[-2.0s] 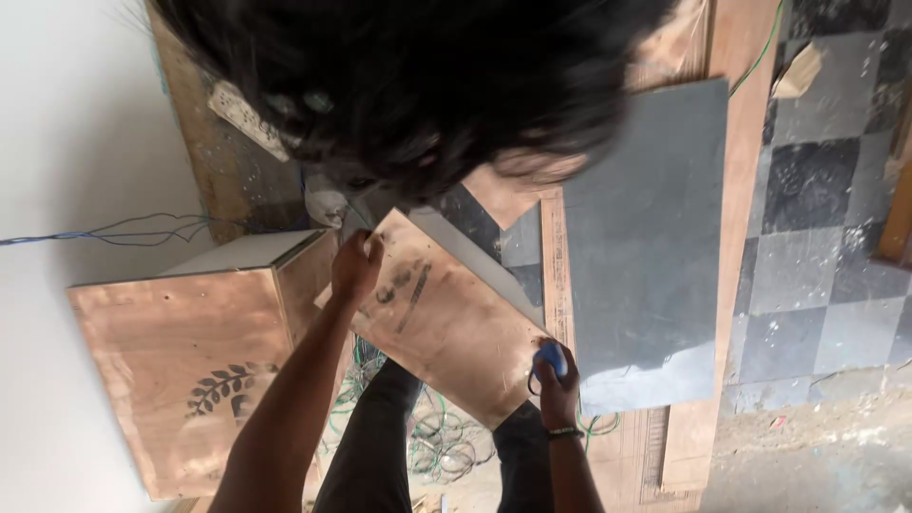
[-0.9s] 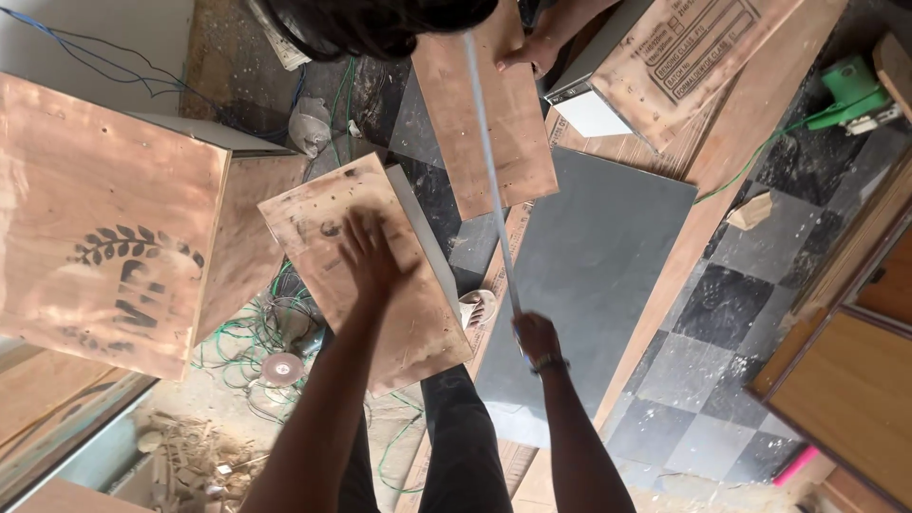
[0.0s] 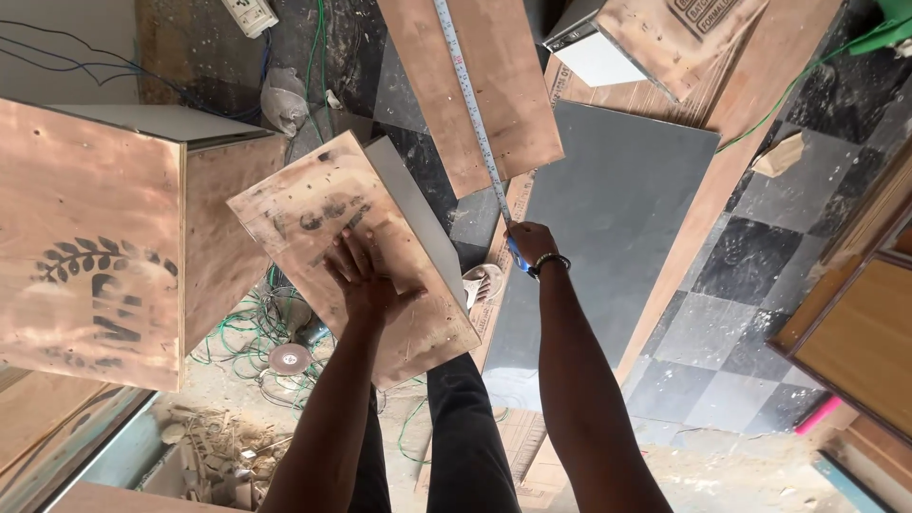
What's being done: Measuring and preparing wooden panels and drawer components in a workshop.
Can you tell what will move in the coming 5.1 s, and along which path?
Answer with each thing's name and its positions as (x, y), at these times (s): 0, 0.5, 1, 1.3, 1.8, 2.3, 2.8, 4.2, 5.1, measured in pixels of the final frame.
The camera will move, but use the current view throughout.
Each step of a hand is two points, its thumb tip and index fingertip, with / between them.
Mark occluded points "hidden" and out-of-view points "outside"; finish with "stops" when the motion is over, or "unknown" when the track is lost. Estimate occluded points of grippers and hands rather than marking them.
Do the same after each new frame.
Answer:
blue tape measure: (519, 254) (510, 251) (536, 349) (517, 384) (487, 385) (487, 383) (523, 390) (549, 427) (467, 424)
small plywood drawer with smudged black stamp: (356, 259) (356, 259) (356, 259) (356, 259) (356, 259) (357, 268) (391, 272) (374, 274) (374, 274)
left hand: (425, 291)/(366, 231) (427, 291)/(367, 232) (431, 294)/(374, 232) (434, 295)/(377, 234) (420, 300)/(375, 237) (321, 305)/(291, 288) (490, 309)/(492, 289) (463, 170)/(458, 169) (141, 362)/(145, 357)
right hand: (511, 223)/(507, 237) (510, 228)/(503, 239) (536, 330)/(528, 336) (514, 370)/(509, 376) (481, 367)/(478, 372) (480, 363)/(477, 368) (532, 366)/(520, 368) (550, 404)/(541, 405) (460, 391)/(456, 404)

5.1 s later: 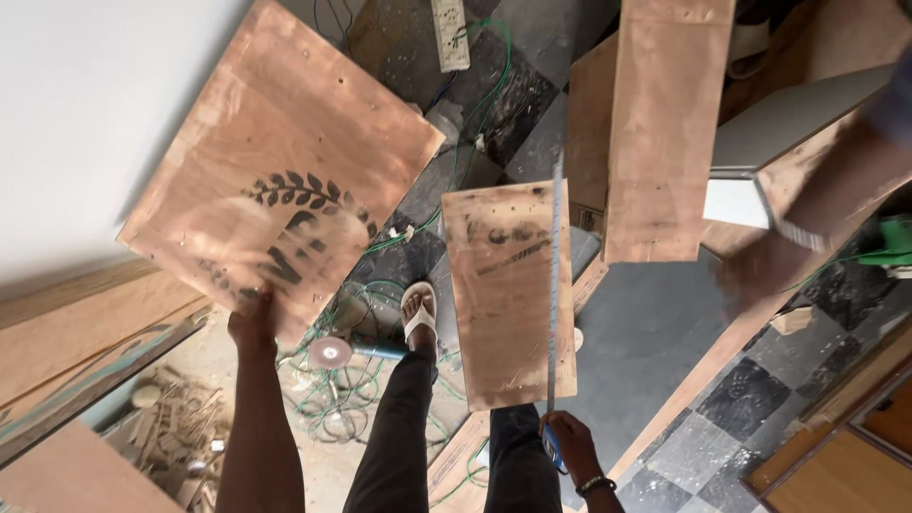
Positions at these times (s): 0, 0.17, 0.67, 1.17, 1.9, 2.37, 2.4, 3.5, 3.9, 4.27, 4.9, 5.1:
blue tape measure: (551, 445) (553, 439) (556, 257) (623, 191) (601, 71) (581, 76) (582, 76) (592, 301) (578, 411) outside outside outside
left hand: (268, 285)/(257, 283) (274, 289)/(262, 286) (307, 283)/(258, 277) (521, 333)/(485, 271) unknown
right hand: (551, 412)/(541, 424) (554, 407)/(543, 414) (562, 227)/(549, 234) (623, 164)/(615, 172) (614, 40)/(602, 46) (597, 48)/(584, 52) (598, 48)/(584, 52) (599, 273)/(586, 283) (585, 388)/(573, 392) outside outside outside

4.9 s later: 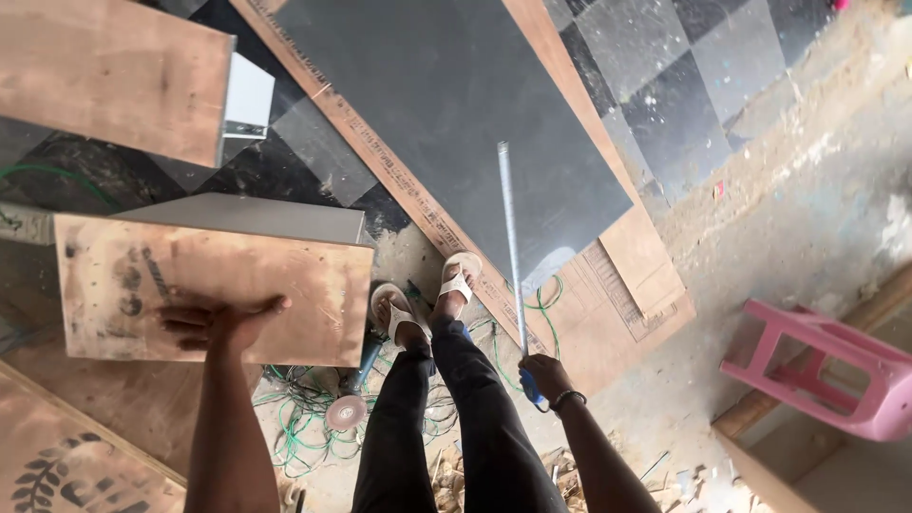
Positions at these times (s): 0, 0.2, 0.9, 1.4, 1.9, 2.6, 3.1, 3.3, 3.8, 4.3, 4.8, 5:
blue tape measure: (530, 386) (524, 396) (497, 312) (487, 318) (503, 310) (500, 317) (491, 322) (499, 320) (549, 352) (429, 307) (397, 280) (396, 283)
dark grey laminate sheet: (449, 100) (449, 100) (449, 100) (449, 100) (459, 213) (455, 211) (450, 218) (451, 220) (461, 117) stops
left hand: (285, 301)/(171, 302) (281, 299)/(169, 297) (527, 389)/(510, 370) (499, 378)/(491, 378) (492, 270)/(482, 279) (489, 270)/(481, 276) (487, 271)/(481, 278) (488, 270)/(482, 277) (484, 306)/(475, 296) (306, 311)/(306, 305) (294, 297)/(298, 305) (287, 292)/(291, 301)
right hand: (523, 365)/(522, 369) (526, 365)/(517, 371) (511, 295)/(502, 296) (498, 303)/(490, 305) (515, 297)/(506, 299) (510, 300)/(500, 303) (502, 307)/(493, 309) (509, 307)/(500, 308) (539, 340)/(536, 341) (412, 298)/(418, 299) (374, 278)/(390, 281) (376, 279)/(386, 282)

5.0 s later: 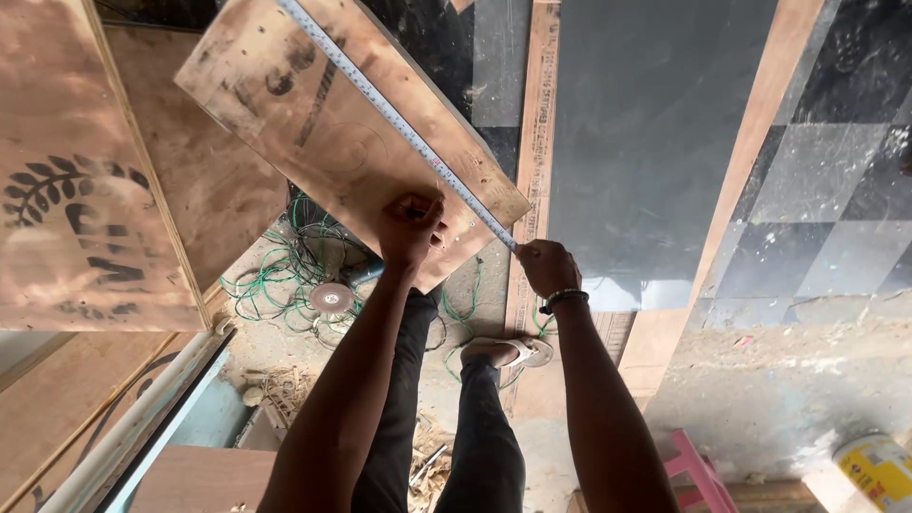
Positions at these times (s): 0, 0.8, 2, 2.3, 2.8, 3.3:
blue tape measure: (533, 262) (531, 350) (647, 399) (626, 357) (650, 345) (572, 325)
long narrow plywood plank: (758, 121) (758, 121) (758, 121) (758, 121) (679, 285) outside
left hand: (444, 199)/(439, 210) (458, 275)/(455, 274) (665, 392)/(656, 386) (643, 347)/(622, 340) (670, 340)/(651, 318) (592, 315)/(572, 300)
right hand: (521, 247)/(519, 252) (555, 323)/(554, 309) (679, 454)/(677, 449) (656, 383)/(665, 375) (687, 363)/(700, 356) (648, 359)/(644, 352)

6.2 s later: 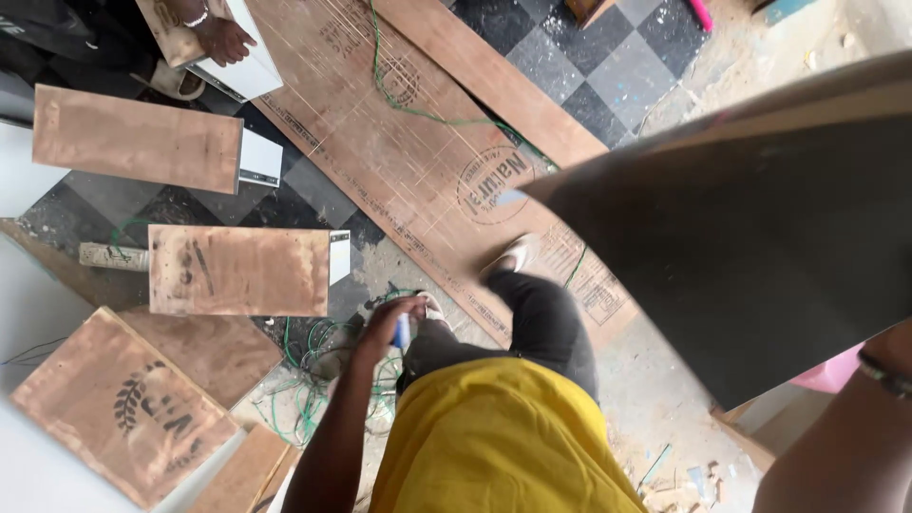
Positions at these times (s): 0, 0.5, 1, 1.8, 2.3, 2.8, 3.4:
blue tape measure: (400, 331) (490, 241) (427, 223) (425, 308) (463, 270) (451, 165) (370, 25)
dark grey laminate sheet: hidden (674, 138) (550, 169) (471, 188) (423, 196) stops
left hand: (407, 301)/(419, 299) (476, 207)/(488, 218) (430, 196)/(428, 201) (437, 294)/(436, 291) (475, 252)/(474, 250) (458, 142)/(459, 144) (372, 4)/(366, 13)

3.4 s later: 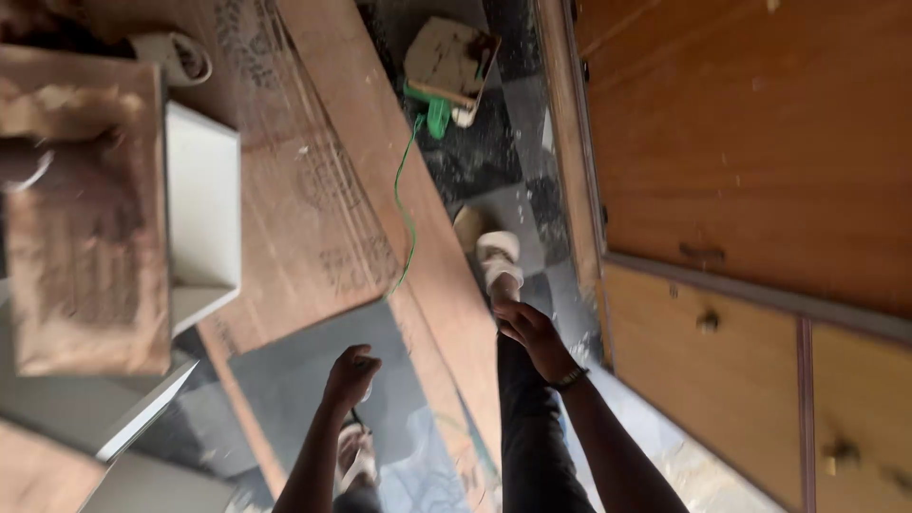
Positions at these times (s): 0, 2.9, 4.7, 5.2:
blue tape measure: (363, 388) outside hidden outside
green corded power saw with white base plate: (447, 74) outside outside outside
left hand: (378, 366)/(369, 352) outside unknown
right hand: (509, 314)/(497, 308) outside outside outside

